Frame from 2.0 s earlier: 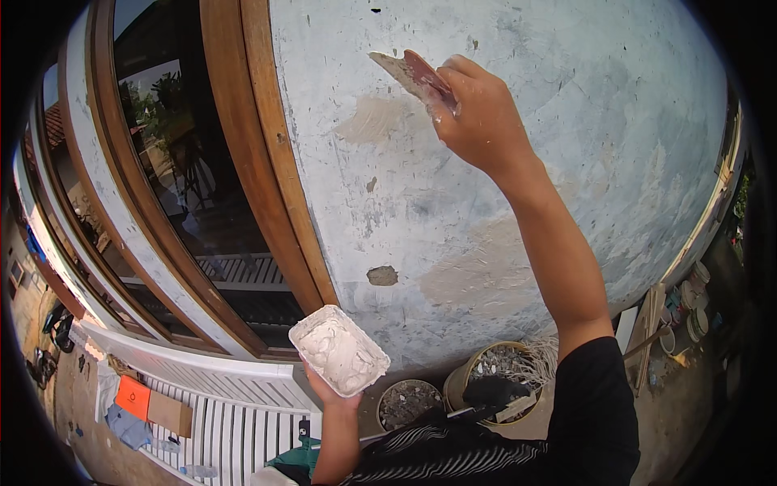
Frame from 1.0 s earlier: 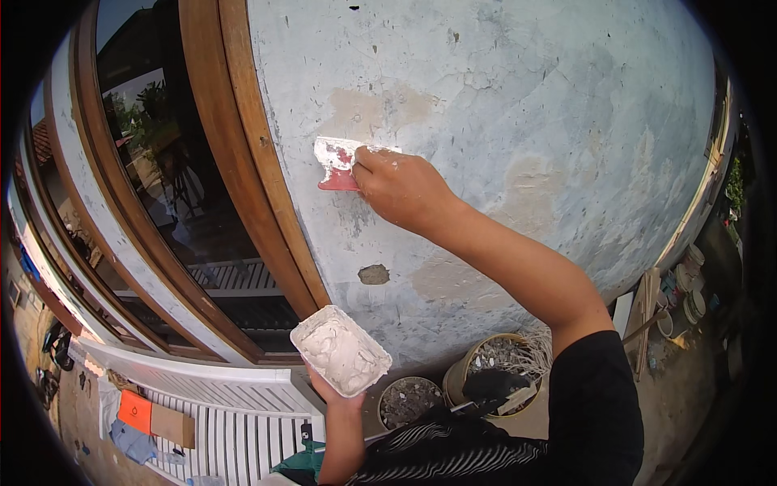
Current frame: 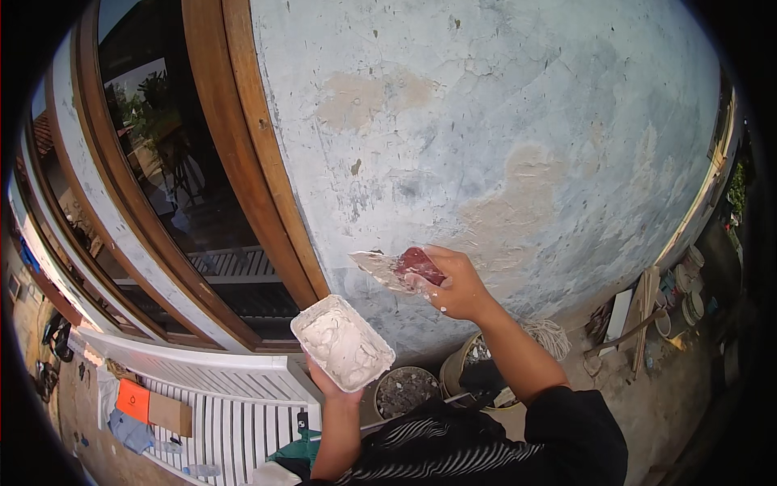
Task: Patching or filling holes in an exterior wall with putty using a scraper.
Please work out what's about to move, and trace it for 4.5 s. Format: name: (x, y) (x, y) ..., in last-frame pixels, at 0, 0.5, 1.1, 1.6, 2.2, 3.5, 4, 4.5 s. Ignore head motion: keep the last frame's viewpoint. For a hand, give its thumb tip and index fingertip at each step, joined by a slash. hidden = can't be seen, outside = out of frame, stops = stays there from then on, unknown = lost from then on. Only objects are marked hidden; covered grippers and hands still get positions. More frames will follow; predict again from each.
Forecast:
plastic tub of putty: (342, 343) (396, 345) (432, 363) (382, 363) (350, 343) (346, 341) stops
red putty scraper: (401, 270) (434, 314) (464, 328) (412, 296) (402, 292) (403, 283) (396, 282) (392, 275)
left hand: (305, 343)/(326, 318) (353, 339)/(382, 316) (395, 360)/(417, 339) (345, 368)/(363, 345) (316, 338)/(338, 321) (309, 337)/(332, 317) stops
right hand: (410, 277)/(409, 269) (447, 316)/(442, 305) (474, 327)/(468, 321) (422, 298)/(416, 289) (409, 296)/(412, 281) (412, 285)/(411, 272) (411, 284)/(408, 275) (403, 278)/(401, 270)

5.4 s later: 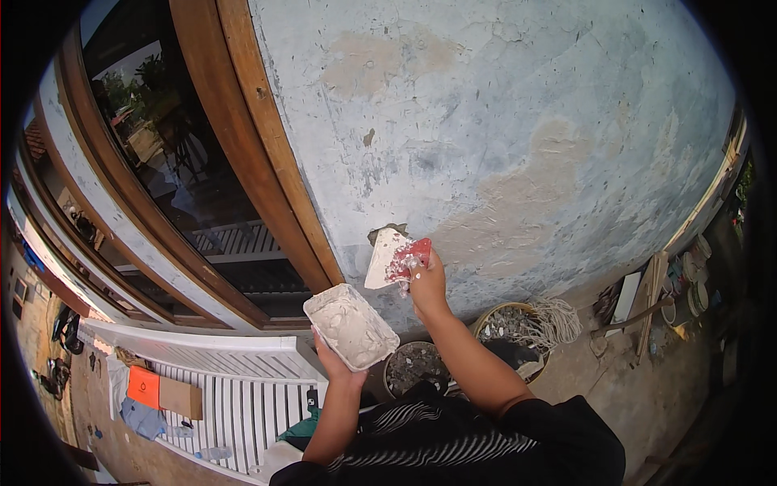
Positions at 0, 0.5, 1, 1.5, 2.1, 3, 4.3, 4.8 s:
red putty scraper: (397, 259) (393, 267) (420, 268) (423, 259) (422, 254) (430, 267) (425, 265) (427, 271)
right hand: (406, 261)/(403, 252) (400, 265)/(397, 256) (429, 271)/(430, 257) (432, 267)/(438, 250) (430, 262)/(437, 245) (434, 272)/(441, 257) stops

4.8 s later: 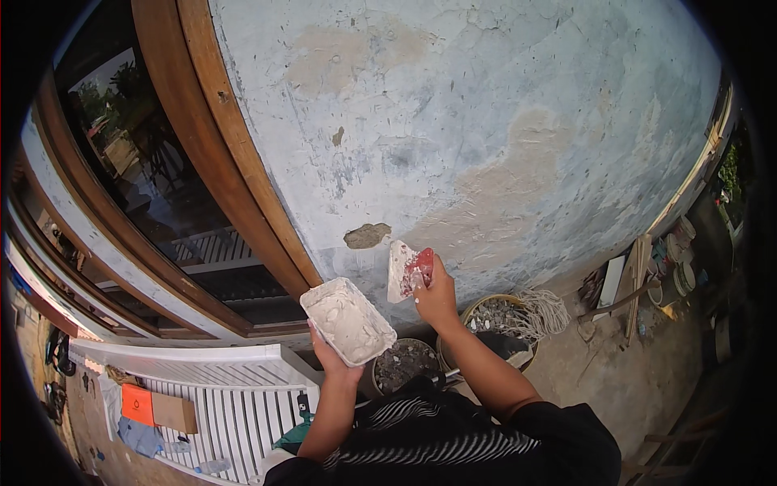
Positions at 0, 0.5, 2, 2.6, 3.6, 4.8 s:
plastic tub of putty: (347, 321) (350, 323) (359, 325) (370, 312) (368, 304) (351, 305)
red putty scraper: (409, 270) (409, 262) (401, 298) (414, 294) (418, 296) outside
left hand: (310, 320)/(332, 299) (312, 322)/(335, 301) (315, 318)/(344, 297) (325, 304)/(359, 283) (324, 293)/(360, 271) (309, 306)/(336, 277)
right hand: (415, 276)/(423, 256) (416, 267)/(427, 250) (409, 306)/(407, 283) (424, 301)/(421, 279) (433, 288)/(417, 269) outside

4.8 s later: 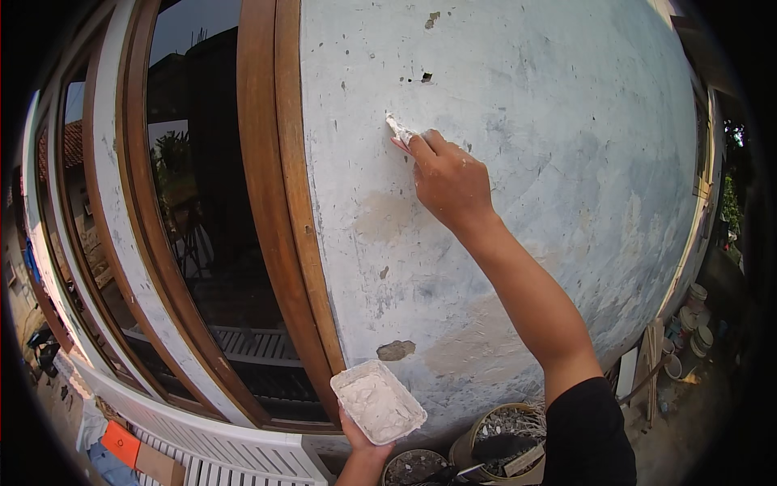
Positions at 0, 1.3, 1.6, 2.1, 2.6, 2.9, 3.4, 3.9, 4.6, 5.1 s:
red putty scraper: (402, 134) (395, 148) (414, 117) (406, 142) (412, 111) (395, 144) (399, 145) (423, 92) (421, 88) (429, 102)
right hand: (423, 160)/(415, 145) (433, 162)/(411, 156) (447, 131)/(429, 124) (441, 158)/(428, 150) (435, 121)/(428, 116) (417, 162)/(408, 155) (414, 144)/(411, 139) (439, 85)/(443, 88) (441, 84)/(450, 83) (449, 86)/(453, 80)

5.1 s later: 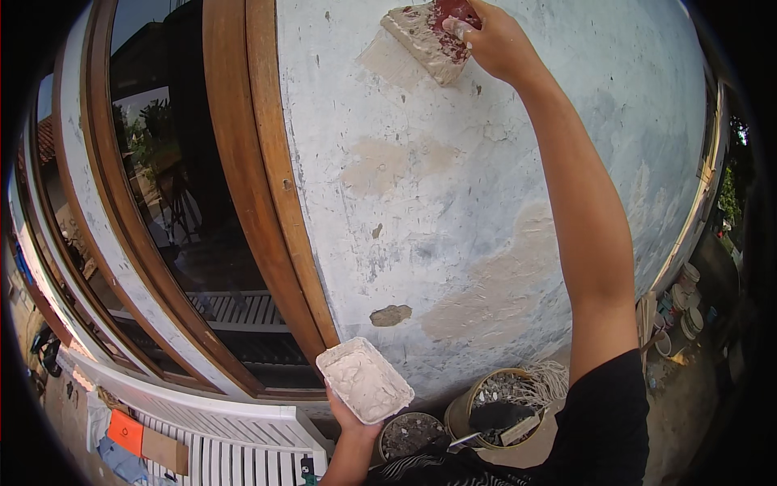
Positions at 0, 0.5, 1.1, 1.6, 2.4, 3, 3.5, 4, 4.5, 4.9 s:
red putty scraper: (430, 38) (389, 67) (440, 30) (428, 32) (388, 41) (378, 72) (423, 75) (392, 73) (411, 59) (474, 24)
right hand: (455, 21)/(458, 16) (419, 52)/(402, 31) (460, 18)/(464, 15) (445, 15)/(448, 18) (412, 18)/(413, 11) (405, 68)/(388, 44) (437, 69)/(440, 57) (412, 66)/(413, 44) (426, 52)/(425, 28) (488, 26)/(490, 21)

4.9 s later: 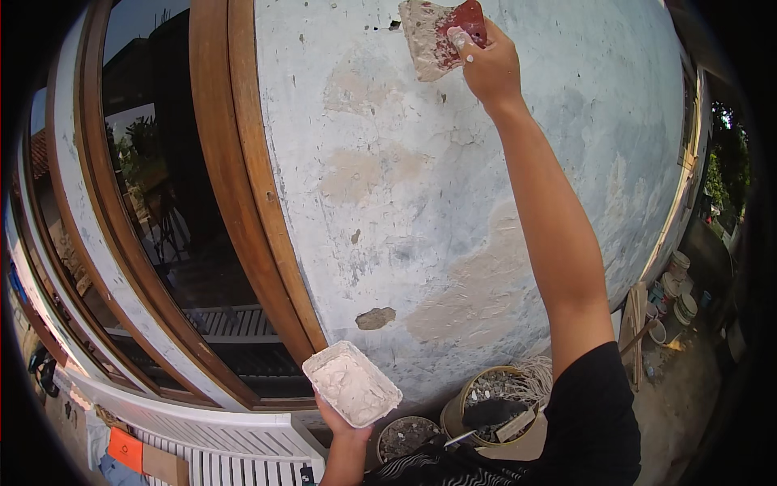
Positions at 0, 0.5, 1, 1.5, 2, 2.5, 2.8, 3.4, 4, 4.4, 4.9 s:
red putty scraper: (438, 35) (442, 36) (439, 44) (440, 41) (435, 40) (438, 40) (435, 48) (431, 42) (431, 40) (418, 42) (410, 35)
right hand: (451, 37)/(453, 32) (455, 30)/(458, 32) (453, 36)/(457, 40) (454, 31)/(457, 30) (452, 29)/(456, 30) (446, 28)/(452, 30) (447, 33)/(456, 33) (442, 29)/(448, 26) (449, 16)/(455, 25) (435, 21)/(444, 28) (421, 8)/(431, 18)

